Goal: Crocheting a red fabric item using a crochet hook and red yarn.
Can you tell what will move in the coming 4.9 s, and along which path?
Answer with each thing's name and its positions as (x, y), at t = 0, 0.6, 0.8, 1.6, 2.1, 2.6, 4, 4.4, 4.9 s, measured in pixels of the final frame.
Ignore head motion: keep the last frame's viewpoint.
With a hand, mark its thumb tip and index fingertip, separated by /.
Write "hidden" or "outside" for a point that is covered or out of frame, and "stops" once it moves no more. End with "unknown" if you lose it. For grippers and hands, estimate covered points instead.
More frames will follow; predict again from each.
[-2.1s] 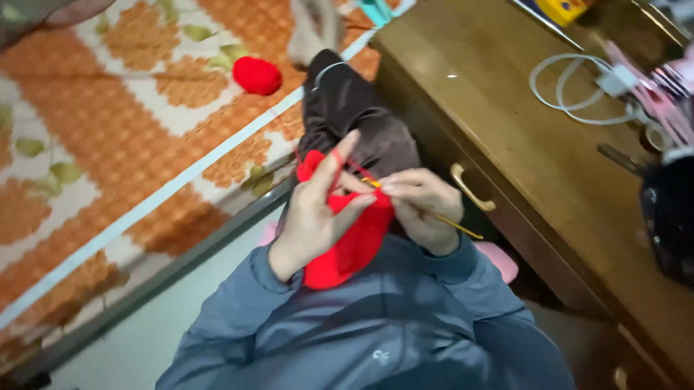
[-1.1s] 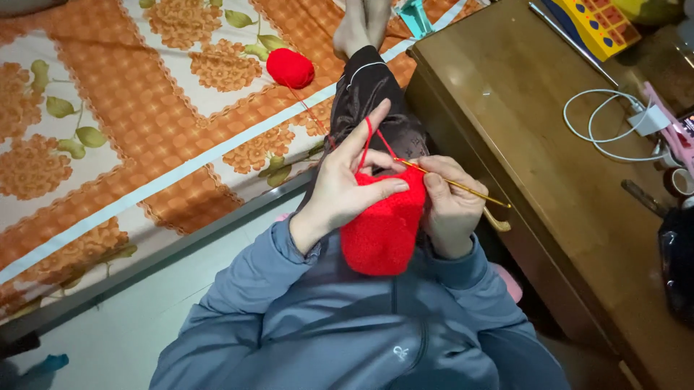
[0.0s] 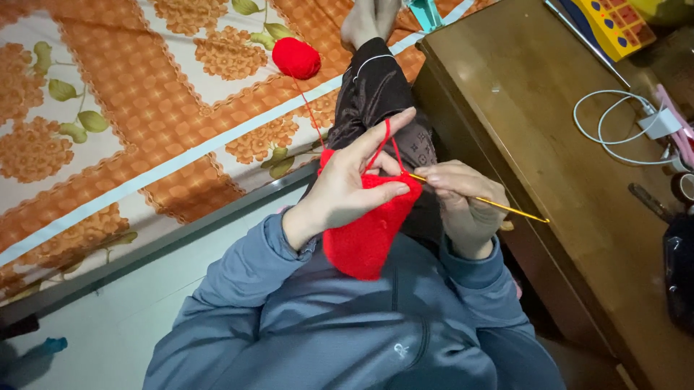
red crocheted fabric piece: (363, 230) (349, 229) (352, 227) (379, 220) (369, 219) (376, 227) (383, 231) stops
gold crochet hook: (475, 197) (478, 198) (484, 186) (447, 181) (449, 181) (443, 185) (448, 194) (453, 201) (462, 193)
left hand: (414, 190)/(409, 107) (398, 200)/(420, 122) (398, 201)/(425, 128) (403, 193)/(427, 139) (377, 196)/(382, 128) (387, 201)/(384, 135) (390, 204)/(392, 134) (390, 204)/(391, 135) (405, 204)/(409, 125)
right hand: (437, 189)/(429, 183) (436, 192)/(429, 191) (452, 187)/(437, 191) (413, 182)/(407, 181) (418, 180)/(409, 182) (417, 185)/(404, 188) (421, 192)/(413, 195) (427, 204)/(420, 199) (435, 193)/(427, 191)

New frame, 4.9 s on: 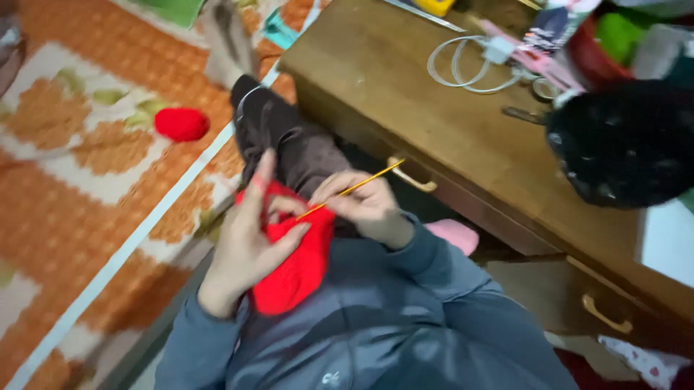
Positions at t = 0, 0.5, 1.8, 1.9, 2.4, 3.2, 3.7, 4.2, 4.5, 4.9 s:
red crocheted fabric piece: (295, 260) (282, 272) (305, 256) (307, 254) (297, 259) (307, 250) (283, 205) (316, 234) (309, 238) (298, 256)
gold crochet hook: (349, 190) (357, 176) (367, 212) (370, 214) (385, 216) (366, 179) (361, 163) (359, 170) (362, 178) (376, 176)
left hand: (303, 224)/(268, 156) (305, 223)/(275, 142) (313, 206)/(263, 144) (319, 202)/(264, 141) (322, 210)/(282, 139) (316, 207)/(293, 147) (315, 193)/(328, 178) (316, 191)/(269, 141) (315, 189)/(270, 133) (318, 210)/(293, 141)
right hand: (327, 201)/(320, 202) (343, 186)/(333, 189) (334, 203)/(326, 195) (332, 203)/(326, 191) (349, 218)/(340, 207) (343, 185)/(337, 185) (338, 161)/(326, 159) (339, 171)/(328, 171) (333, 182)/(324, 177) (339, 190)/(332, 190)

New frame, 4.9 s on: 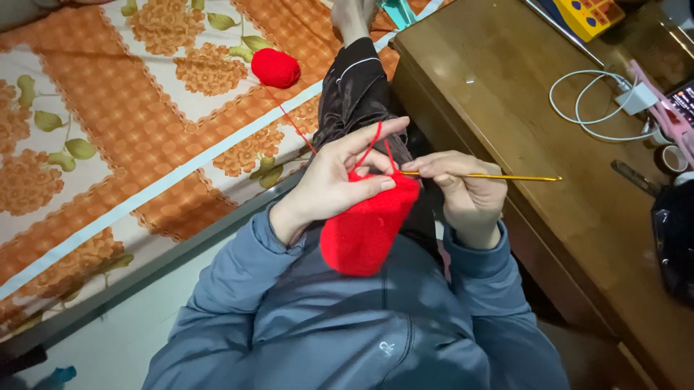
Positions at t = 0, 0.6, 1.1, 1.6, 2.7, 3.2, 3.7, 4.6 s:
gold crochet hook: (477, 175) (477, 173) (439, 169) (428, 173) (428, 184) (439, 173) (440, 168) (463, 178)
left hand: (401, 189)/(404, 111) (389, 195)/(410, 137) (376, 193)/(395, 142) (382, 195)/(392, 156) (373, 200)/(381, 147) (387, 198)/(389, 136) (382, 196)/(386, 130) (376, 193)/(385, 132)
right hand: (433, 176)/(421, 174) (433, 179)/(418, 183) (406, 171)/(393, 177) (392, 178)/(382, 183) (395, 188)/(388, 188) (419, 174)/(406, 180) (421, 171)/(404, 177) (418, 178)/(407, 181)

